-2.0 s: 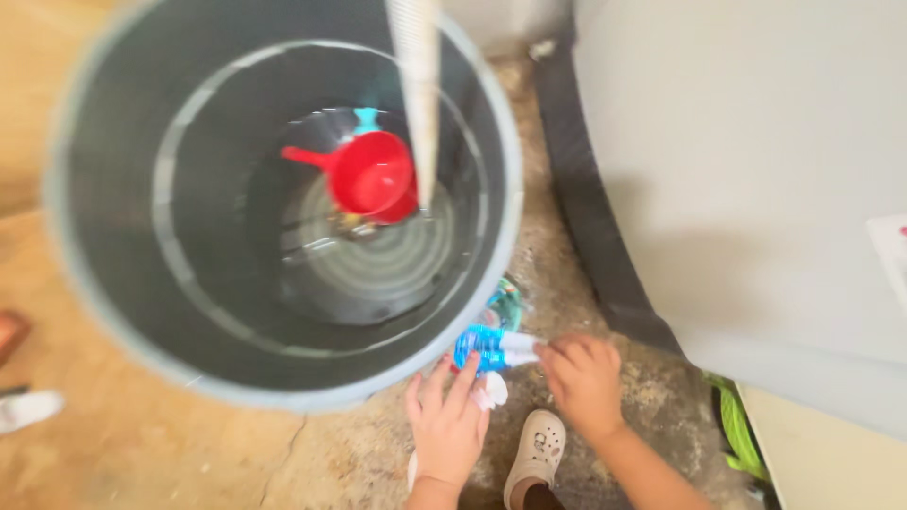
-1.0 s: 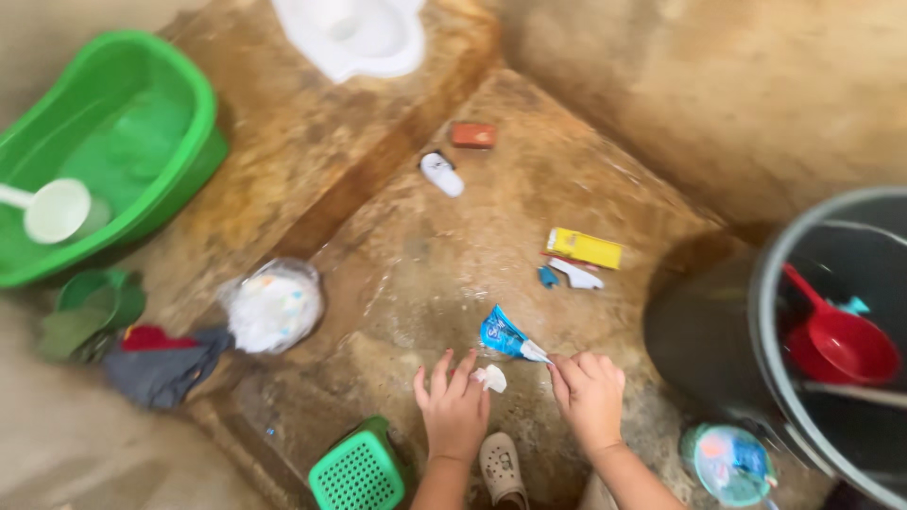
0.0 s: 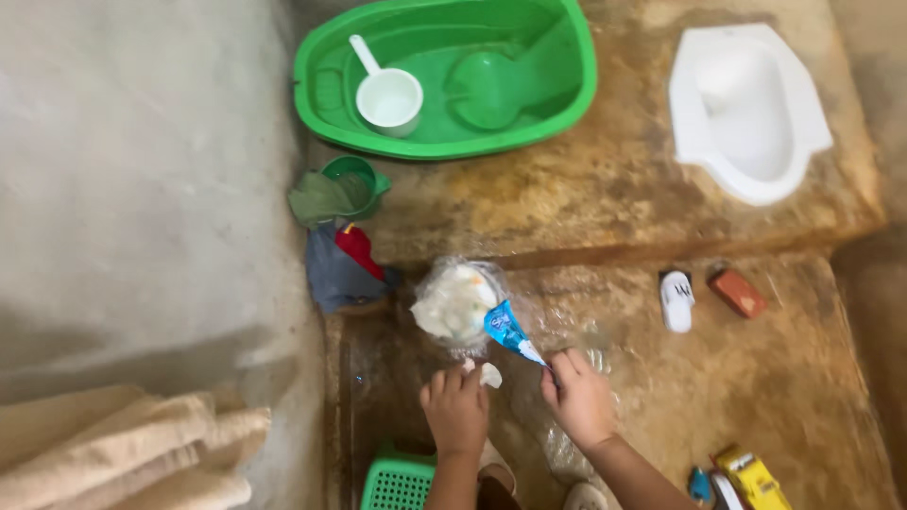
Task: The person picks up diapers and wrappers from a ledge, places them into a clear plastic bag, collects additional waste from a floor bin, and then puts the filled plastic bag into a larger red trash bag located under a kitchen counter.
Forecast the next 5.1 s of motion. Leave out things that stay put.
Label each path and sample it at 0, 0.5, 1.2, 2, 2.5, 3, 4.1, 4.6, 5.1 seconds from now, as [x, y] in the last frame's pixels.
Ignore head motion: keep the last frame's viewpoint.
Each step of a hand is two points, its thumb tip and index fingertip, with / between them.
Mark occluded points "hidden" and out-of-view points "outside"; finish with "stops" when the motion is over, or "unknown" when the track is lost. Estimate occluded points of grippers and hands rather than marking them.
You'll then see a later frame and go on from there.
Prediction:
blue Soffell sachet: [509, 330] [486, 301] [525, 347] [487, 346] [487, 346] [487, 346] [467, 385] [461, 505] outside
small white tissue scrap: [486, 374] [483, 336] [474, 347] [466, 357] [466, 357] [466, 357] [443, 417] outside outside
small bin lined with a clear plastic bag: [458, 303] [458, 303] [458, 303] [458, 303] [458, 303] [432, 309] [298, 475] outside hidden
clear plastic wrapper with pink toothbrush: hidden hidden [454, 334] [454, 334] [454, 334] [454, 334] [405, 415] outside outside
left hand: [484, 386]/[481, 367] [480, 338]/[477, 332] [509, 365]/[513, 356] [460, 390]/[453, 373] [380, 392]/[425, 381] [373, 375]/[421, 375] outside/[428, 475] outside outside
right hand: [544, 369]/[545, 360] [512, 336]/[514, 329] [531, 376]/[530, 362] [523, 370]/[531, 351] [561, 336]/[531, 346] [561, 311]/[519, 332] [535, 261]/[496, 333] [514, 332]/[487, 424] outside

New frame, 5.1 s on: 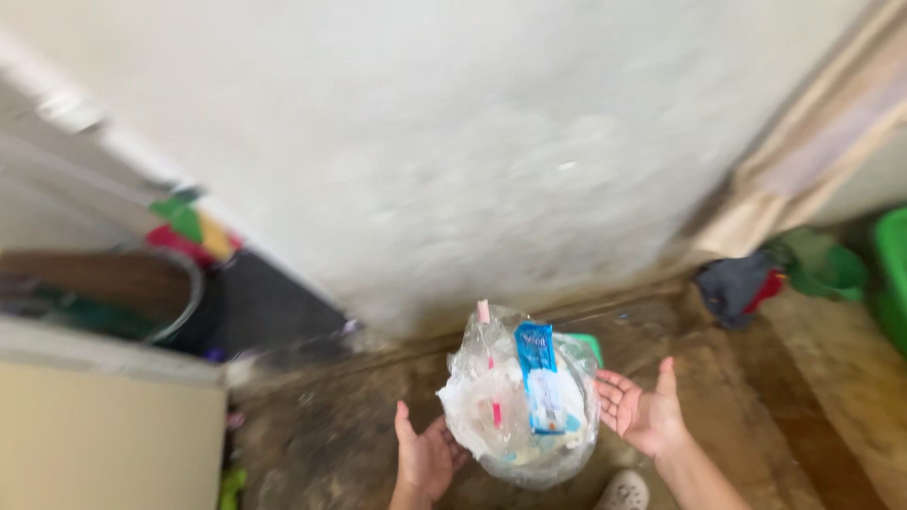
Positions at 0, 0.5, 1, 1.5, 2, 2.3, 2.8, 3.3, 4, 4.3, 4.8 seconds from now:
blue Soffell sachet: [540, 377] [373, 394] [322, 375] [279, 310] [243, 169] [247, 122] [266, 56] [330, 11] outside outside [514, 7]
small white tissue scrap: [507, 374] [345, 407] [296, 387] [260, 326] [230, 178] [236, 132] [259, 62] [328, 14] outside hidden hidden
small bin lined with a clear plastic bag: [522, 401] [349, 428] [288, 398] [245, 324] [205, 172] [215, 119] [240, 52] [310, 4] outside outside outside
clear plastic wrapper with pink toothbrush: [490, 360] [313, 404] [261, 381] [228, 315] [204, 159] [212, 113] [244, 41] outside outside outside outside
left hand: [401, 404]/[468, 408] [242, 501]/[327, 460] [194, 475]/[277, 438] [165, 380]/[238, 365] [138, 192]/[194, 199] [156, 142]/[204, 148] [199, 57]/[233, 75] outside/[306, 20] outside outside outside
right hand: [672, 358]/[596, 372] [466, 316]/[425, 364] [394, 294]/[383, 339] [349, 247]/[333, 284] [320, 142]/[294, 166] [319, 89]/[294, 113] [323, 40]/[297, 58] [370, 12]/[351, 25] outside outside [518, 38]/[511, 34]

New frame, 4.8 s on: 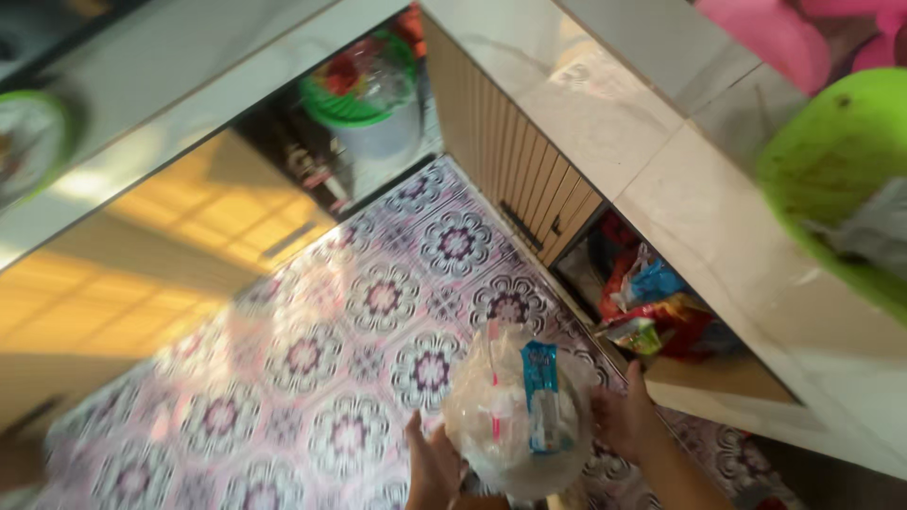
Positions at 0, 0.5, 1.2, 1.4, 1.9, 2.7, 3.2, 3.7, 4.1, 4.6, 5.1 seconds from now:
blue Soffell sachet: [543, 398] [502, 333] [484, 329] stops
small bin lined with a clear plastic bag: [519, 411] [483, 335] [471, 331] stops
trash bin with red bag full of wrappers: [652, 309] [652, 309] [652, 309] [652, 309] [652, 309] [668, 305] [644, 321] [595, 349] [587, 362] [586, 374] [576, 387]
clear plastic wrapper with pink toothbrush: [495, 378] [472, 314] [460, 312] stops
left hand: [415, 417]/[464, 406] [419, 323]/[452, 333] [401, 338]/[420, 345] [447, 349]/[449, 347] [585, 334]/[613, 339] [567, 327]/[584, 332] [541, 320]/[574, 328] [501, 355]/[532, 368] [495, 372]/[503, 374] [548, 405]/[550, 380] [555, 405]/[549, 385]
right hand: [637, 365]/[584, 394] [572, 336]/[531, 342] [569, 342]/[531, 345] [609, 356]/[573, 350] [682, 365]/[665, 355] [669, 347]/[665, 349] [639, 376]/[652, 370] [590, 413]/[613, 402] [590, 418]/[599, 411] [571, 405]/[591, 380] [584, 412]/[588, 392]

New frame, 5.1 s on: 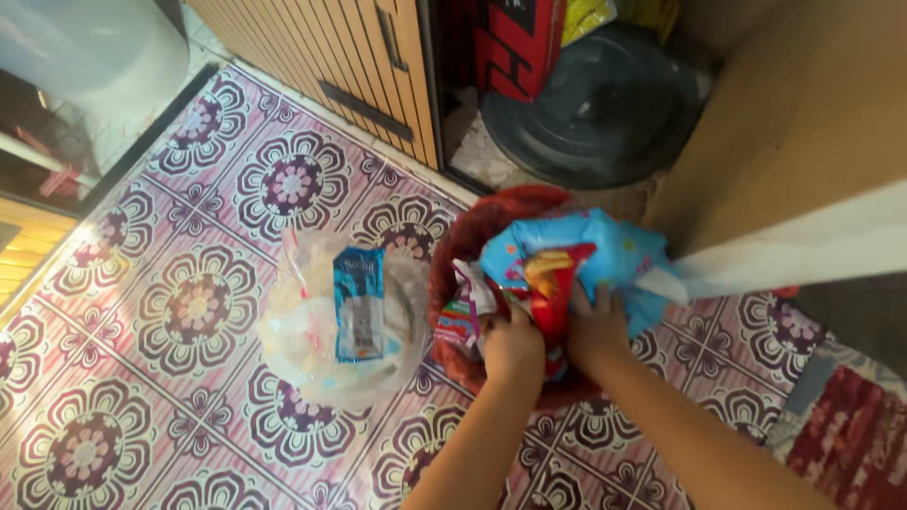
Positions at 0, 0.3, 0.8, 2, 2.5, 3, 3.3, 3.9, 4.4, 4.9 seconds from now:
trash bin with red bag full of wrappers: [546, 295] [550, 299] [538, 297] [533, 299] [542, 297] [536, 311] [552, 306] [548, 334] [560, 304] [564, 320]
left hand: [525, 333]/[508, 309] [518, 348]/[515, 344] [524, 351]/[513, 332] [537, 313]/[542, 275] [537, 314]/[540, 279] [539, 313]/[541, 281] [546, 323]/[558, 276] [576, 373]/[560, 300] [463, 371]/[425, 354] [469, 375]/[456, 369]
right hand: [569, 326]/[566, 297] [589, 348]/[591, 327] [565, 313]/[584, 289] [606, 259]/[596, 255] [613, 238]/[618, 226] [613, 282]/[623, 249] [532, 245]/[552, 169] [581, 301]/[604, 239] [536, 364]/[522, 323] [533, 371]/[524, 331]

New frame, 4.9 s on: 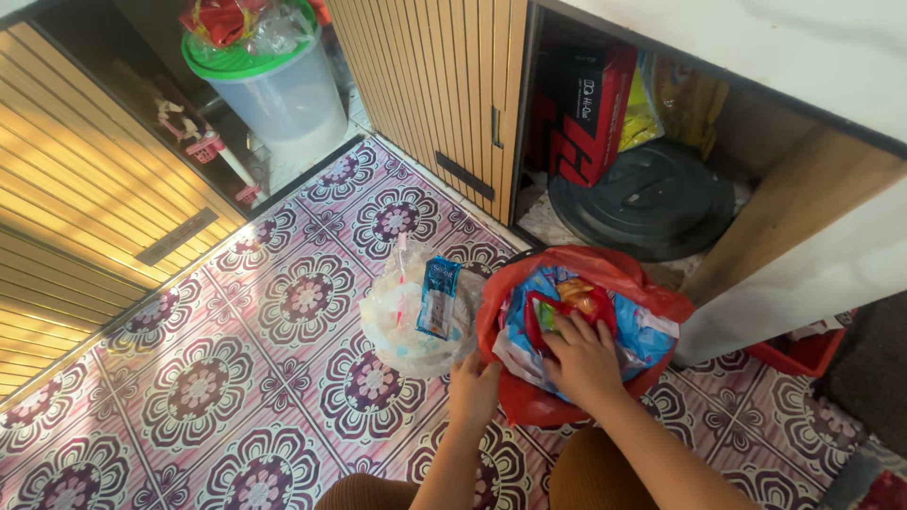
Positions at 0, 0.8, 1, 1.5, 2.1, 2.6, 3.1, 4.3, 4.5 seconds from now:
clear plastic wrapper with pink toothbrush: [402, 278] [402, 278] [402, 278] [402, 278] [402, 278] [402, 278] [407, 299] [399, 281] [411, 271]
left hand: [495, 362]/[485, 360] [547, 421]/[546, 407] [557, 442]/[551, 386] [525, 431]/[499, 404] [426, 398]/[381, 371] [419, 358]/[370, 328] [416, 362]/[369, 318] [408, 339]/[396, 310] [429, 336]/[415, 300]
right hand: [548, 368]/[544, 336] [560, 369]/[551, 331] [568, 354]/[556, 333] [519, 335]/[519, 325] [432, 352]/[416, 326] [442, 346]/[443, 337] [414, 361]/[386, 311] [414, 339]/[423, 312] [435, 331]/[445, 312]

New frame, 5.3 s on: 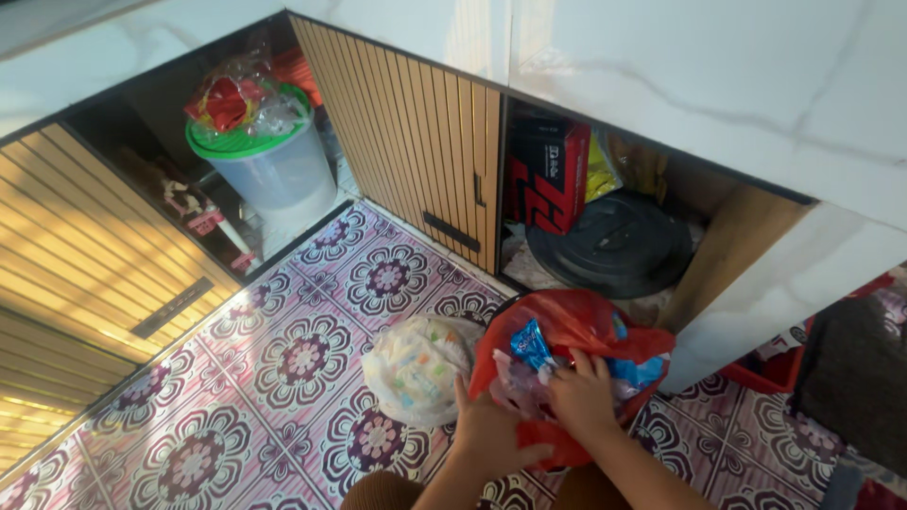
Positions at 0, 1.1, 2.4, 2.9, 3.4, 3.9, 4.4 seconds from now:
blue Soffell sachet: [531, 346] [512, 354] [544, 384] [544, 384] [544, 384] [544, 384] hidden
trash bin with red bag full of wrappers: [567, 371] [568, 367] [551, 382] stops
clear plastic wrapper with pink toothbrush: [522, 382] [517, 382] [499, 398] [499, 398] [499, 398] hidden hidden
white patterned used diaper: [422, 368] [422, 368] [422, 368] [414, 371] [411, 380] [395, 364] [531, 374]
left hand: [547, 459]/[517, 422] [526, 409]/[495, 371] [413, 430]/[384, 399] [417, 430]/[382, 398] [408, 413]/[387, 400] [402, 392]/[396, 376] [536, 406]/[530, 378]
right hand: [551, 389]/[547, 375] [534, 376]/[521, 350] [432, 393]/[441, 345] [430, 388]/[451, 347] [431, 380]/[434, 369] [419, 367]/[421, 353] [557, 374]/[561, 361]

